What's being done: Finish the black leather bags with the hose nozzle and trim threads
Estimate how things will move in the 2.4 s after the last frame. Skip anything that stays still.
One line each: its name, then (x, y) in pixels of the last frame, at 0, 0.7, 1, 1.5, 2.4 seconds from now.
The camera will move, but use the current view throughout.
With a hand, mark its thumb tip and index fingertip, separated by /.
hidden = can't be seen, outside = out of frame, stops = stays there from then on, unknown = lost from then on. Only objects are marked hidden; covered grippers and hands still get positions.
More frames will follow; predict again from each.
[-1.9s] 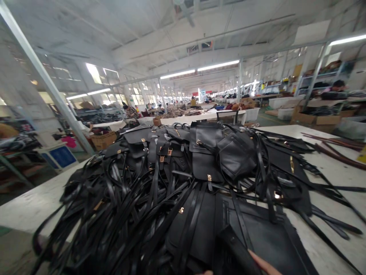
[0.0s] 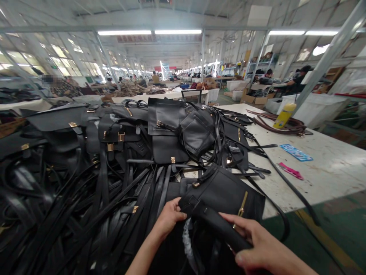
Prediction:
black hose nozzle: (217, 225) (256, 224) (245, 239) (245, 244) (237, 180)
black leather bag with gold zipper: (214, 214) (198, 204) stops
left hand: (189, 220)/(193, 205) (178, 200)/(175, 194) (179, 199)/(177, 194) (180, 200)/(179, 194) (168, 209)/(178, 204)
right hand: (240, 263)/(218, 216) (272, 255)/(247, 207) outside/(242, 229) outside/(243, 235) (241, 186)/(230, 171)

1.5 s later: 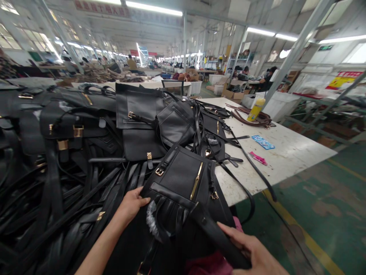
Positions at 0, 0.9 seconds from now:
black hose nozzle: (217, 235) (213, 173)
left hand: (153, 200)/(153, 194) (138, 213)/(151, 205)
right hand: outside/(216, 226) (216, 178)/(207, 164)

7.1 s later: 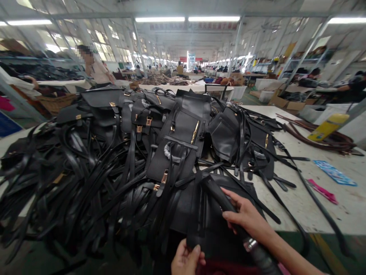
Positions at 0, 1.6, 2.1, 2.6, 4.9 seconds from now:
black hose nozzle: (220, 200) (260, 179) (275, 188) hidden (231, 179)
right hand: (228, 219)/(221, 191) (267, 186)/(258, 173) (278, 196)/(275, 180) unknown

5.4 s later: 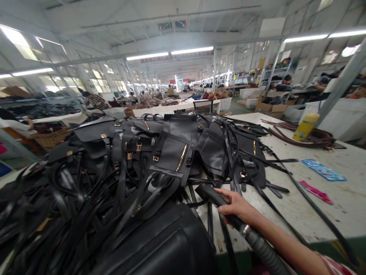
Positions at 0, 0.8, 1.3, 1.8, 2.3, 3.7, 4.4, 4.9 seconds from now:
black hose nozzle: (218, 202) (303, 232) (238, 198) (231, 203) (190, 230) (322, 271) (310, 230) (262, 190)
black leather bag with gold zipper: hidden (218, 225) (221, 228) (218, 231) (217, 218) (223, 225) (208, 203) (209, 201)
right hand: (219, 211)/(213, 191) (333, 273)/(313, 231) (238, 202)/(231, 188) (232, 212)/(227, 191) (192, 245)/(184, 217) outside/(320, 259) (319, 252)/(308, 220) (263, 195)/(257, 181)

